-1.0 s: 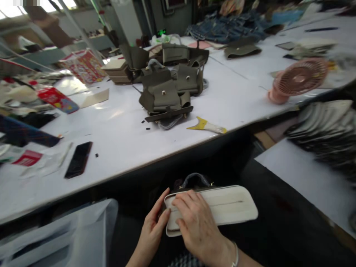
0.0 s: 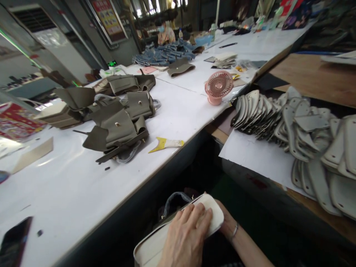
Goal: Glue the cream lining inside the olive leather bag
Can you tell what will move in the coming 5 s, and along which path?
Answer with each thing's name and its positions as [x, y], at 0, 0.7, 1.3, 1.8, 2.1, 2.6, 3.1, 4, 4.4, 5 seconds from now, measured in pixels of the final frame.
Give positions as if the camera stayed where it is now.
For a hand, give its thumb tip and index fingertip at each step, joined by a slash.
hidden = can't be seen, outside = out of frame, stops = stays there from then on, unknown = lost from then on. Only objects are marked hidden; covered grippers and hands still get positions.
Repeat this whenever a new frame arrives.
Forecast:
olive leather bag with cream lining: [179, 230] [183, 232] [180, 237] [180, 241] [180, 241] [181, 240] [182, 237] [181, 242] [179, 242] [179, 244]
left hand: [199, 231]/[212, 211] [200, 229]/[213, 212] [205, 232]/[212, 224] [205, 200]/[212, 200] [203, 195]/[214, 197] [207, 196]/[214, 198] [205, 196]/[214, 196] [205, 200]/[216, 199] [204, 200]/[216, 201] [203, 199]/[216, 202]

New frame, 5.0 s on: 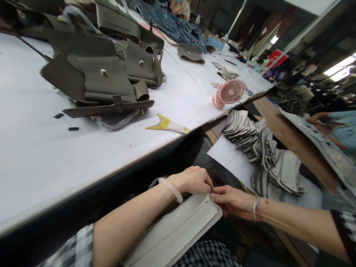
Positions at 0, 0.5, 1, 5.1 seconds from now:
olive leather bag with cream lining: [174, 230] [173, 223] [181, 219] [181, 220]
left hand: [206, 188]/[215, 192] [208, 191]/[212, 180] [187, 205]/[189, 192] unknown
right hand: [209, 196]/[208, 201] [209, 194]/[201, 186] [210, 174]/[192, 179] [157, 188]/[171, 197]

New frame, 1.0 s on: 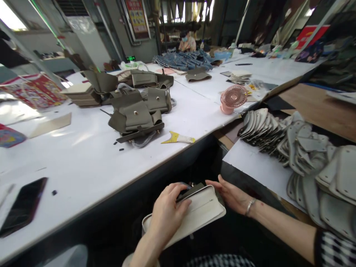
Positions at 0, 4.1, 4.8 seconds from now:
right hand: [214, 176]/[203, 183] [168, 187]/[181, 197] [158, 206]/[162, 214]

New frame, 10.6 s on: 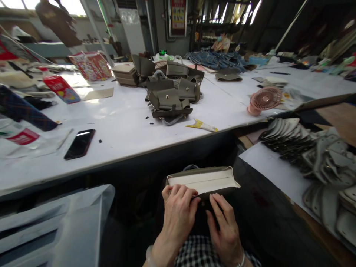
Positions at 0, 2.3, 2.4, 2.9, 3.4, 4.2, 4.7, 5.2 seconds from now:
left hand: [197, 196]/[198, 198] [177, 182]/[183, 182] [161, 180]/[170, 180] [209, 201]/[208, 165] [202, 199]/[201, 192] [199, 193]/[200, 200] [198, 193]/[201, 201] [200, 198]/[201, 194]
right hand: [211, 212]/[211, 197] [197, 215]/[190, 200] [212, 211]/[207, 197] [241, 186]/[234, 185] [226, 197]/[222, 187] [212, 189]/[211, 197] [214, 193]/[207, 192] [210, 192]/[205, 197]

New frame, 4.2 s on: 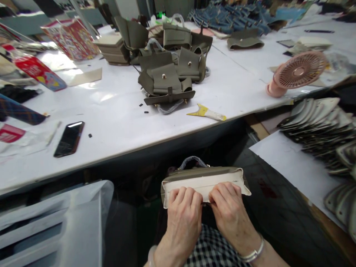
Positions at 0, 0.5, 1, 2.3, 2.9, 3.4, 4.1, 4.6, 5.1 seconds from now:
left hand: [198, 200]/[200, 208] [198, 201]/[200, 210] [200, 206]/[201, 202] [194, 189]/[192, 182] [194, 193]/[192, 179] [189, 192]/[203, 182] [202, 193]/[208, 182] [193, 193]/[206, 180] [191, 194]/[206, 182]
right hand: [214, 197]/[212, 207] [216, 202]/[209, 201] [211, 201]/[205, 207] [203, 199]/[200, 206] [201, 201]/[200, 211] [210, 208]/[203, 203] [212, 206]/[210, 210] [203, 204]/[201, 204] [202, 209]/[199, 214]

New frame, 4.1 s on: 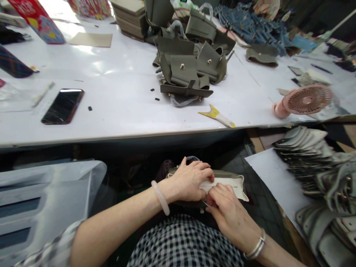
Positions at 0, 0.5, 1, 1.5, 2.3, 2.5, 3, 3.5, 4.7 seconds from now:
left hand: [205, 193]/[212, 184] [197, 191]/[211, 181] [196, 192]/[211, 183] [194, 192]/[206, 192] [211, 208]/[208, 200] [212, 209]/[207, 200] [210, 196]/[205, 197] [211, 194]/[206, 196] [186, 192]/[185, 193]
right hand: [212, 206]/[211, 210] [204, 202]/[204, 203] [203, 208]/[200, 212] [222, 202]/[215, 198] [242, 212]/[258, 199] [234, 206]/[248, 194] [222, 199]/[242, 194] [223, 221]/[228, 206] [194, 215]/[196, 197]

